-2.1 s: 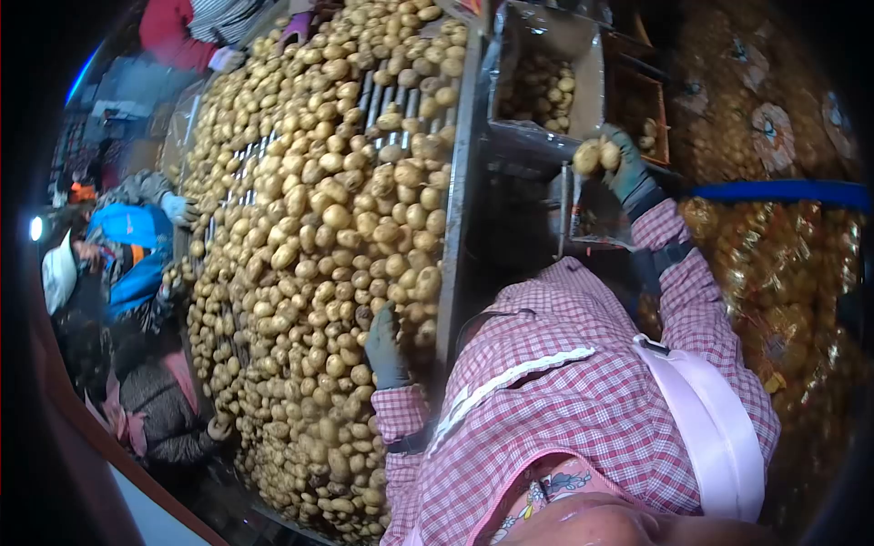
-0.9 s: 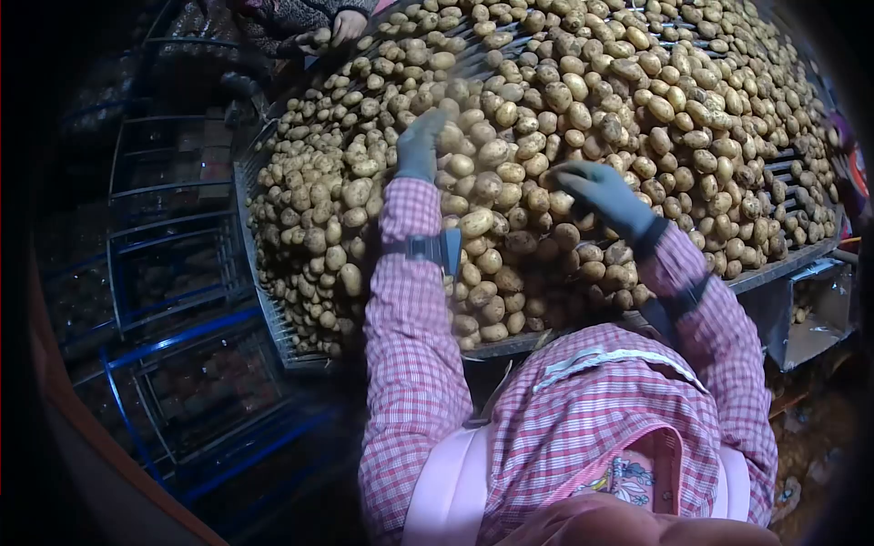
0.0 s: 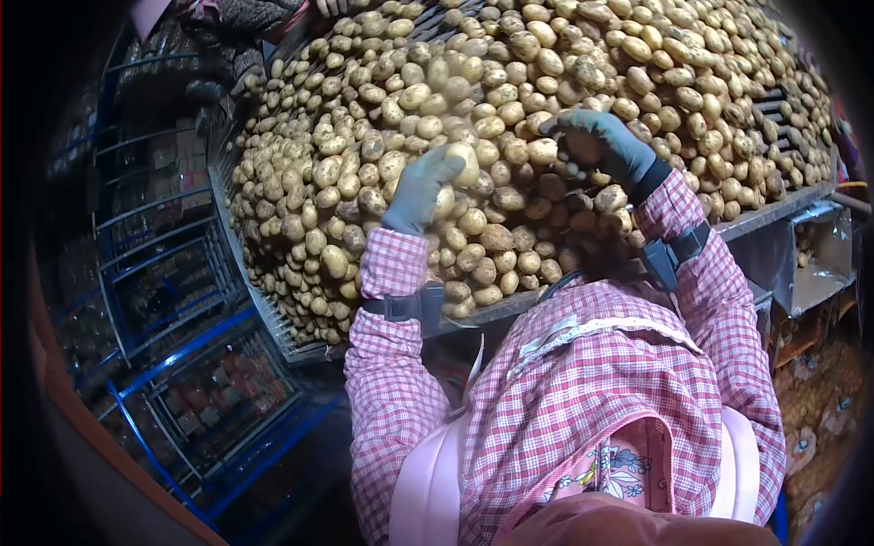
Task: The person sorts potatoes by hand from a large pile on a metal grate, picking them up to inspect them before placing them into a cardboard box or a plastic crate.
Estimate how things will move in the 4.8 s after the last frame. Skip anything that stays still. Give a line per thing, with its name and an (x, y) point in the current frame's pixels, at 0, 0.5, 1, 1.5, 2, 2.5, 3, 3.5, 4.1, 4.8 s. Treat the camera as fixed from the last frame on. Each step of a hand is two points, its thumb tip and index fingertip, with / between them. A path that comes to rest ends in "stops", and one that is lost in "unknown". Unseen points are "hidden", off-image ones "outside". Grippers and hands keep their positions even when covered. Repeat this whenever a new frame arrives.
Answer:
oval potato: (582, 146) (703, 218) (791, 310) hidden hidden hidden hidden hidden hidden hidden
yellow potato: (462, 164) (599, 175) (720, 226) (733, 254) (701, 238) (656, 244) (680, 255) (755, 288) hidden hidden
yellow potato: hidden hidden hidden hidden (573, 149) (634, 213) (667, 223) (761, 261) hidden hidden
round potato: hidden hidden hidden hidden hidden (563, 154) (605, 171) (755, 235) (807, 352) hidden
left hand: (459, 154)/(462, 147) (615, 150)/(620, 123) (740, 196)/(745, 202) (751, 224)/(751, 216) (582, 157)/(575, 129) (574, 172)/(572, 158) (597, 167)/(611, 165) (763, 226)/(758, 223) (787, 253)/(782, 246) (539, 201)/(534, 187)
right hand: (568, 115)/(545, 130) (702, 179)/(677, 181) (806, 294)/(796, 280) (777, 252)/(753, 228) (694, 220)/(681, 224) (644, 205)/(630, 222) (679, 212)/(658, 224) (773, 260)/(752, 258) (821, 348)/(817, 337) (659, 131)/(644, 124)

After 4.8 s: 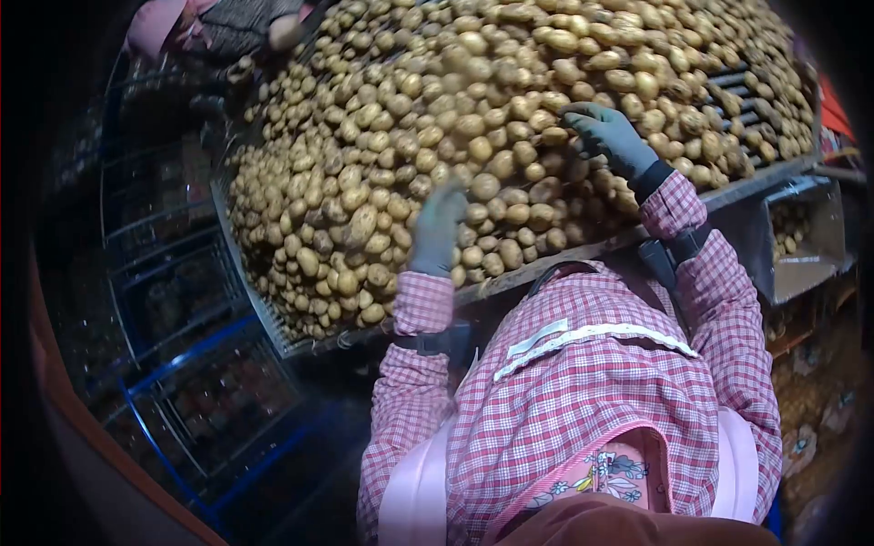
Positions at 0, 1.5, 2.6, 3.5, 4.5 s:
large oblong potato: hidden (383, 183) (743, 250) hidden hidden
small potato: hidden (436, 159) (732, 295) hidden hidden
left hand: (460, 198)/(460, 187) (397, 196)/(373, 179) (667, 200)/(673, 197) (481, 249)/(457, 200) (581, 71)/(536, 15)
right hand: (571, 117)/(562, 113) (424, 162)/(430, 157) (734, 275)/(731, 238) (532, 284)/(523, 257) (611, 98)/(603, 72)

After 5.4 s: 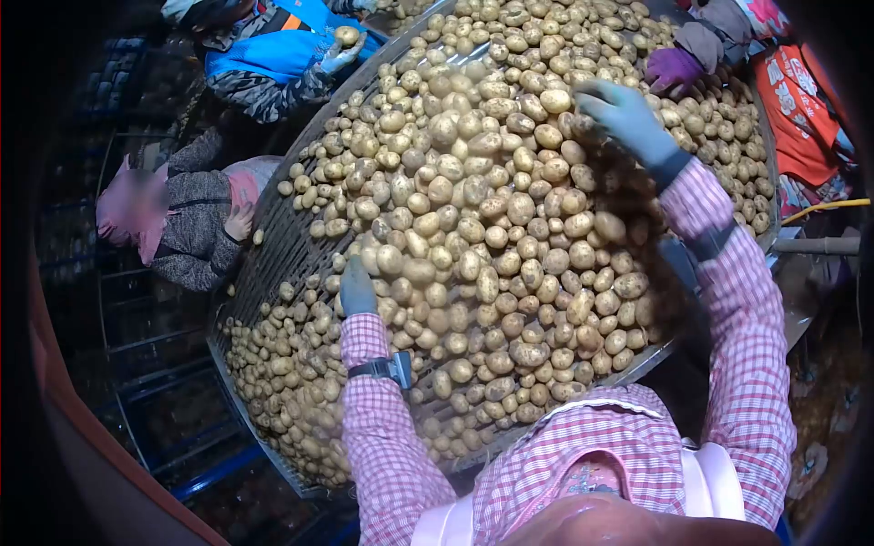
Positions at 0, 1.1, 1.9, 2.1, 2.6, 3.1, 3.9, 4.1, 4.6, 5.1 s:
spotted oval potato: hidden (587, 134) (555, 142) (602, 241) (714, 405) hidden hidden hidden hidden hidden
pale oblong potato: hidden hidden (515, 121) (561, 198) (729, 370) hidden hidden hidden hidden hidden
speckled round potato: hidden hidden hidden hidden hidden hidden (425, 132) (446, 196) (493, 340) (530, 325)
left hand: (355, 254)/(353, 251) (546, 241)/(523, 198) (468, 271)/(458, 246) (473, 265)/(460, 241) (459, 269)/(447, 239) (441, 263)/(440, 241) (474, 273)/(456, 246) (476, 273)/(454, 248) (496, 351)/(487, 315) (510, 357)/(495, 326)
right hand: (580, 99)/(572, 95) (579, 117)/(562, 113) (528, 128)/(512, 133) (586, 188)/(552, 204) (731, 385)/(729, 360) (773, 311)/(779, 285) (423, 140)/(422, 121) (438, 193)/(436, 181) (477, 342)/(475, 315) (495, 329)/(488, 314)

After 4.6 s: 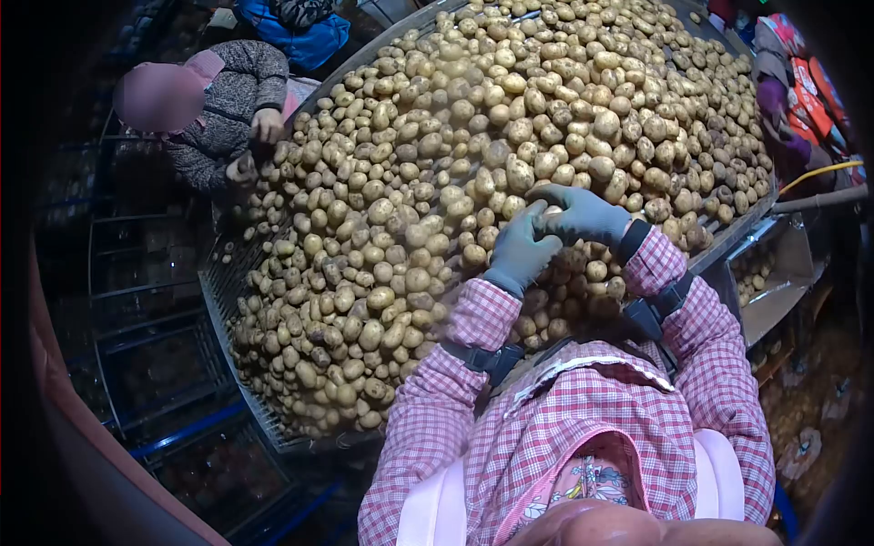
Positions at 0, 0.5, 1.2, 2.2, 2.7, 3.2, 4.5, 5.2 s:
speckled round potato: (550, 218) (585, 207) (629, 194) (621, 194) (631, 248) (656, 302) hidden hidden
yellow potato: hidden hidden hidden (561, 112) (592, 221) (645, 286) hidden hidden
round potato: hidden hidden hidden hidden (626, 215) (663, 272) hidden hidden
left hand: (551, 233)/(541, 201) (566, 237)/(551, 209) (468, 61)/(450, 59) (554, 113)/(561, 112) (585, 180)/(606, 182) (661, 273)/(659, 246) (504, 206)/(483, 186) (673, 139)/(665, 118)
right hand: (539, 213)/(532, 198) (552, 209)/(542, 201) (622, 164)/(607, 178) (616, 159)/(591, 158) (643, 206)/(609, 206) (684, 265)/(656, 257) (657, 139)/(650, 125) (713, 189)/(699, 183)

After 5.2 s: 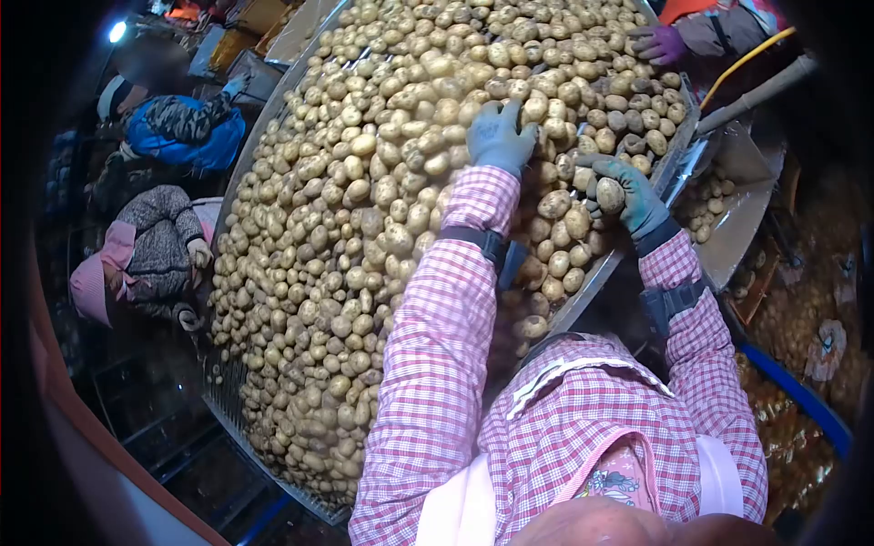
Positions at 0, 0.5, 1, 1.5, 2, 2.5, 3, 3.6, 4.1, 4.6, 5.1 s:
oblong potato: (610, 195) (588, 141) (607, 142) (588, 118) (566, 92) (487, 256) hidden hidden hidden hidden hidden
large yellow potato: hidden hidden hidden (496, 178) (465, 195) (432, 281) (445, 333) hidden hidden hidden hidden
blemished potato: hidden hidden hidden hidden hidden hidden hidden hidden hidden (430, 265) (457, 302)
left hand: (533, 126)/(517, 106) (451, 232)/(410, 198) (478, 169)/(430, 133) (506, 171)/(506, 159) (429, 176)/(475, 170) (404, 262)/(455, 262) (427, 311)/(460, 314) (454, 320)/(423, 290) (389, 265)/(359, 243) (427, 282)/(427, 256) (461, 325)/(450, 305)
right hand: (599, 162)/(582, 162) (574, 109)/(565, 105) (599, 128)/(583, 124) (571, 44)/(577, 33) (560, 67)/(535, 84) (487, 212)/(458, 237) (435, 364)/(430, 309) (716, 211)/(728, 185) (440, 215)/(440, 185) (443, 269)/(431, 253) (450, 315)/(452, 305)

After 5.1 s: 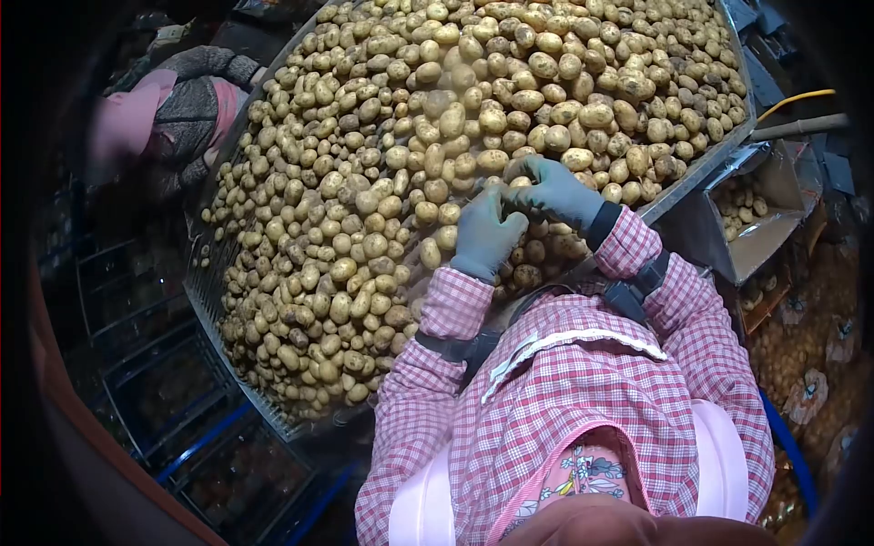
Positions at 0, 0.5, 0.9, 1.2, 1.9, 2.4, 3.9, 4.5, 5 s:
blemished potato: (518, 187) (538, 204) (574, 186) (583, 183) (568, 196) (611, 254) hidden hidden hidden
yellow potato: hidden hidden hidden hidden (548, 160) (597, 218) hidden hidden hidden
pale potato: hidden hidden hidden hidden hidden hidden hidden (585, 64) (583, 43)
left hand: (516, 213)/(506, 192) (526, 196)/(522, 185) (532, 125)/(528, 118) (557, 75)/(544, 52) (543, 160)/(542, 140) (568, 193)/(576, 189) (462, 126)/(424, 104) (557, 22)/(528, 2) (429, 37)/(414, 36)
right hand: (510, 195)/(510, 189) (537, 188)/(520, 172) (576, 172)/(561, 162) (583, 161)/(570, 161) (553, 148)/(534, 159) (616, 205)/(604, 212) (606, 106)/(602, 95) (580, 64)/(580, 46) (586, 62)/(573, 54)

